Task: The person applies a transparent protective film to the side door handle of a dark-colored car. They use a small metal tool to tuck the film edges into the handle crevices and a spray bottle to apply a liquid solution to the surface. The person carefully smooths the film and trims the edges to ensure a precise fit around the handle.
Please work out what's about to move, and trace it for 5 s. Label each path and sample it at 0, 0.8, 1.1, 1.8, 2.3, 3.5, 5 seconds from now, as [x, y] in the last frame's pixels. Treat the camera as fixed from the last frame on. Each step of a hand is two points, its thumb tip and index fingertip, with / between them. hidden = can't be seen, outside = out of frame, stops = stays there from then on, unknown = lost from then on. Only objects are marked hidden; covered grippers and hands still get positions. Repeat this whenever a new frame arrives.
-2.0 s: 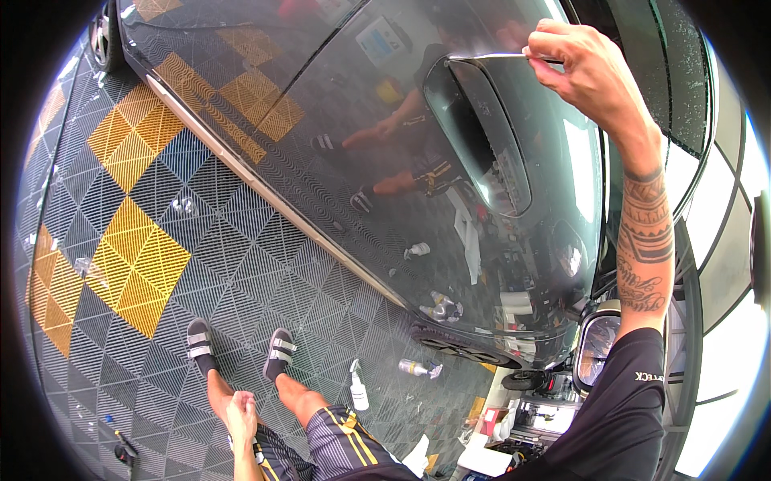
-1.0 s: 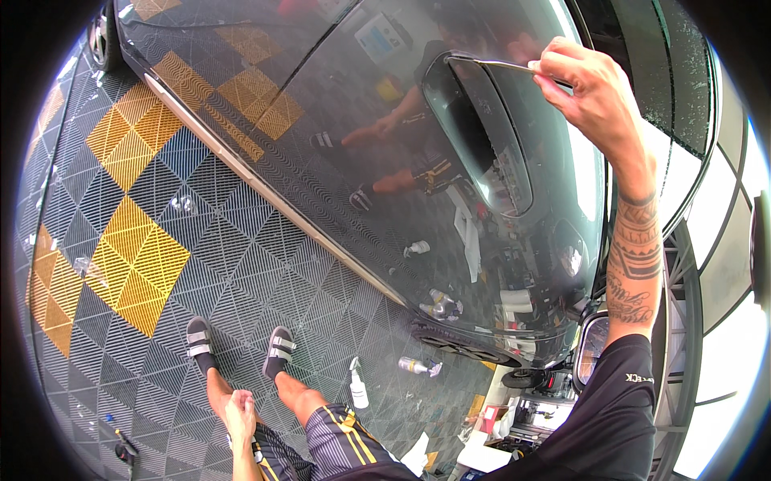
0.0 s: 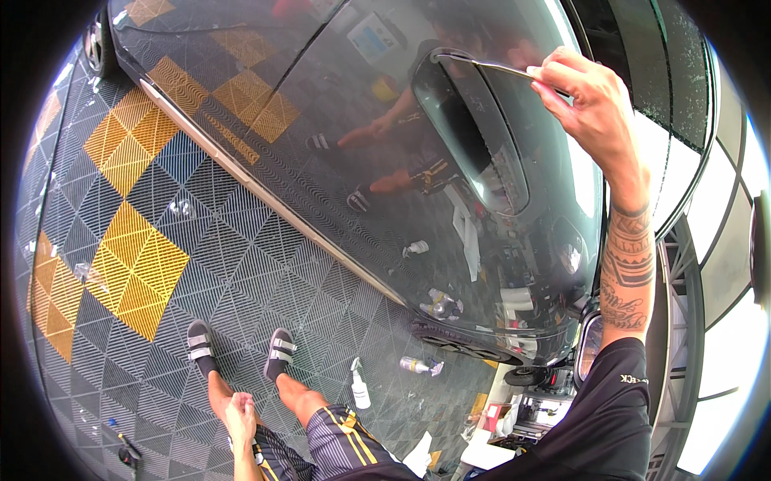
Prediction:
slim metal craft knife: [513, 72] [523, 88] [521, 96] [517, 112] [511, 118] [509, 128] [518, 160]
right hand: [540, 84]/[539, 76] [541, 105]/[545, 102] [537, 116]/[541, 112] [532, 135]/[533, 130] [520, 142]/[524, 127] [514, 154]/[520, 139] [522, 184]/[527, 170]

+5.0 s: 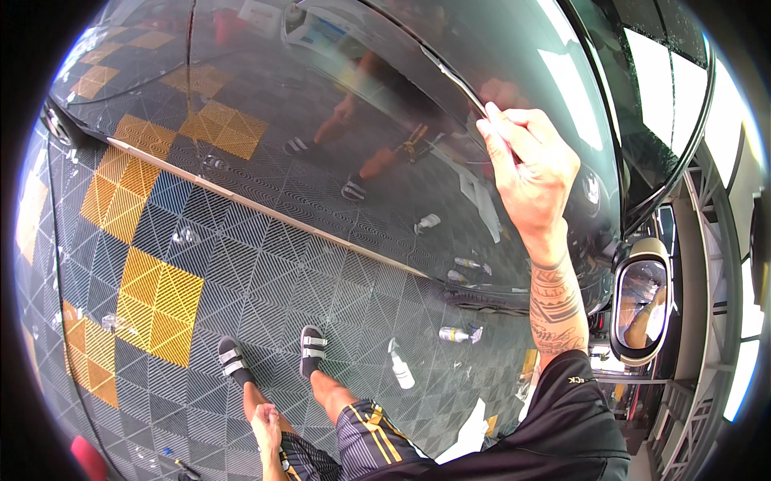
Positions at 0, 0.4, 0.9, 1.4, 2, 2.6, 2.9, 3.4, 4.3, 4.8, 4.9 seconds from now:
slim metal craft knife: [471, 96] [480, 107] [488, 122] [495, 133] [503, 148] [506, 156] [508, 160] [498, 168] [482, 177] [477, 176] [476, 176]
right hand: [487, 126]/[487, 105] [494, 137]/[496, 117] [501, 149]/[504, 130] [505, 160]/[509, 145] [512, 172]/[517, 156] unknown

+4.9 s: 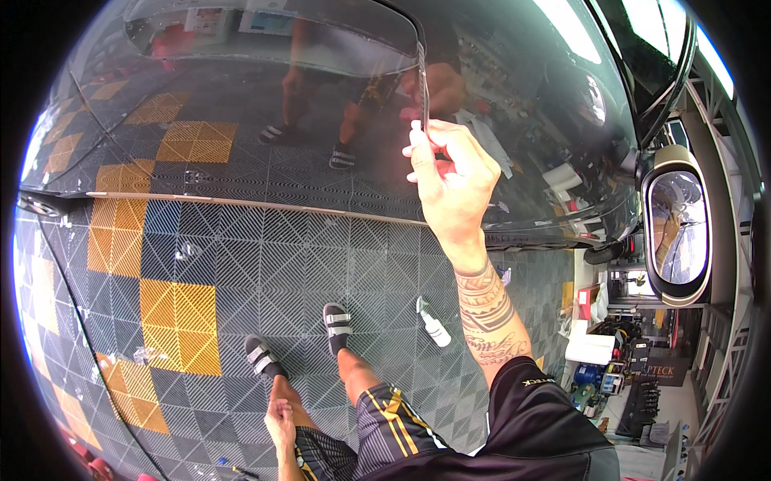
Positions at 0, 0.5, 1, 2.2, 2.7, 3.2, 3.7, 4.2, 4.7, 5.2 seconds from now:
slim metal craft knife: [425, 99] [422, 97] [407, 104] [414, 122] [465, 325] [488, 309] [484, 309] [493, 313] [499, 311] [501, 311]
left hand: [285, 408]/[285, 404] [283, 409]/[284, 404] [282, 409]/[282, 404] [261, 260]/[261, 256] [376, 70]/[365, 63] [338, 60]/[324, 59] [341, 60]/[329, 60] [340, 58]/[329, 52] [322, 58]/[311, 60] [333, 49]/[314, 46]
right hand: [413, 134]/[420, 138] [406, 135]/[416, 145] [384, 139]/[394, 148] [403, 164]/[406, 169] [474, 336]/[468, 330] [498, 323]/[494, 317] [495, 323]/[489, 318] [503, 327]/[497, 321] [507, 326]/[501, 321] [509, 328]/[502, 324]

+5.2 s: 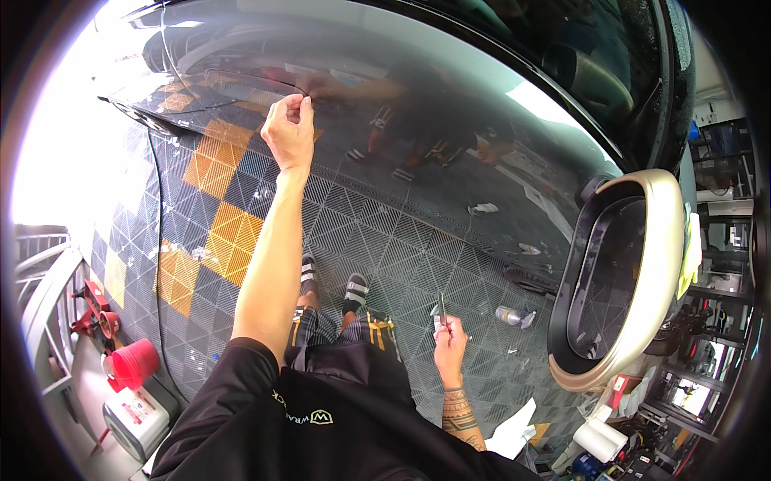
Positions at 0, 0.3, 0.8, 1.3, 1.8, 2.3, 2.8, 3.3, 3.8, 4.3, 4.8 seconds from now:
slim metal craft knife: [442, 309] [442, 310] [442, 310] [443, 313] [444, 319] [445, 323] [442, 313] [394, 247] [320, 118] [288, 92] [241, 102]
left hand: [306, 99]/[301, 97] [307, 100]/[301, 96] [311, 101]/[304, 99] [309, 104]/[304, 105] [303, 105]/[300, 102] [290, 97]/[284, 95] [291, 101]/[284, 104] [267, 94]/[259, 95] [238, 102]/[232, 103] [223, 111]/[219, 110] [211, 85]/[221, 84]
right hand: [443, 327]/[439, 321] [443, 328]/[439, 322] [443, 330]/[439, 324] [443, 331]/[440, 325] [444, 336]/[441, 330] [444, 339]/[441, 333] [444, 329]/[443, 320] [388, 247]/[389, 239] [298, 119]/[301, 117] [265, 94]/[263, 99] [227, 110]/[226, 113]

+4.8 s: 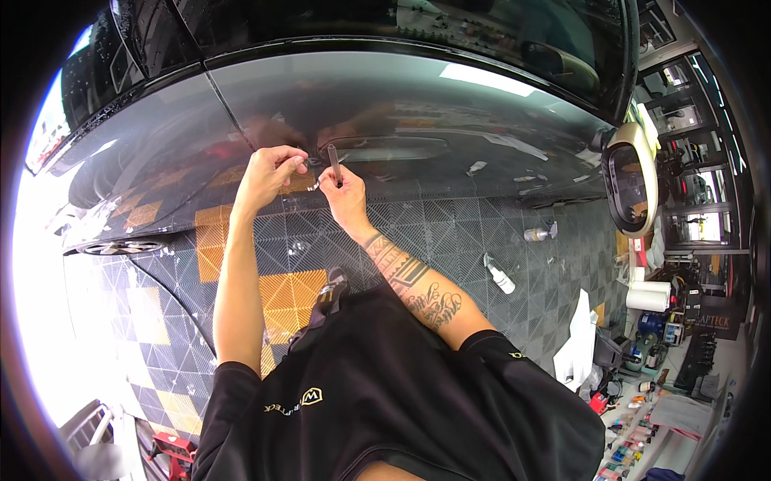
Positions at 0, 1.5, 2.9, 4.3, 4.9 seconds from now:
slim metal craft knife: [335, 166] [382, 164] [353, 147] [399, 178] [368, 150]
left hand: [299, 159]/[303, 155] [301, 162]/[300, 164] [331, 149]/[328, 150] [331, 159]/[327, 161] [331, 159]/[332, 157]
right hand: [321, 178]/[322, 182] [361, 172]/[359, 168] [330, 159]/[328, 161] [386, 195]/[384, 196] [349, 165]/[349, 165]

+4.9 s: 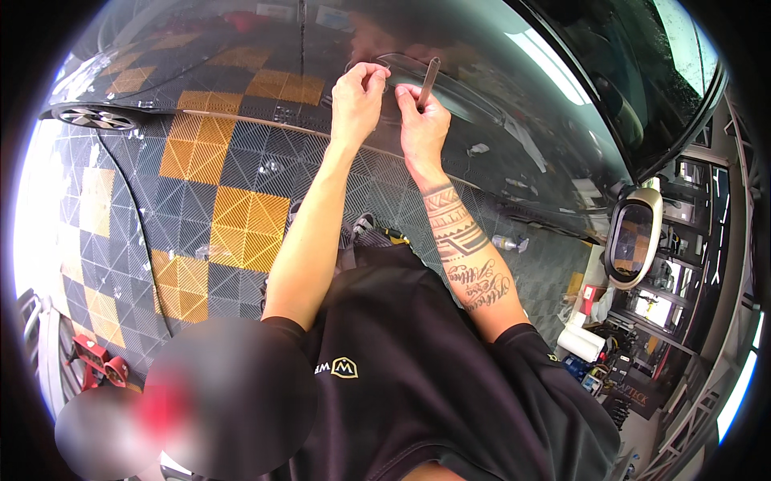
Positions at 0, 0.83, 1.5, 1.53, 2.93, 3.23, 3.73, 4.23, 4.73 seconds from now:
slim metal craft knife: [428, 84] [430, 62] [429, 62] [428, 62] [341, 276] [371, 318] hidden hidden hidden
left hand: [381, 75]/[381, 74] [357, 59]/[358, 55] [363, 51]/[362, 46] [366, 53]/[365, 47] [270, 318]/[269, 316] [305, 333]/[324, 317] [299, 303]/[320, 302] [313, 297]/[311, 296] [320, 239]/[315, 240]
right hand: [399, 89]/[397, 90] [405, 68]/[399, 72] [404, 68]/[400, 73] [404, 68]/[400, 73] [349, 278]/[345, 271] [367, 324]/[364, 318] [359, 298]/[360, 290] [335, 271]/[336, 248] [402, 339]/[399, 343]

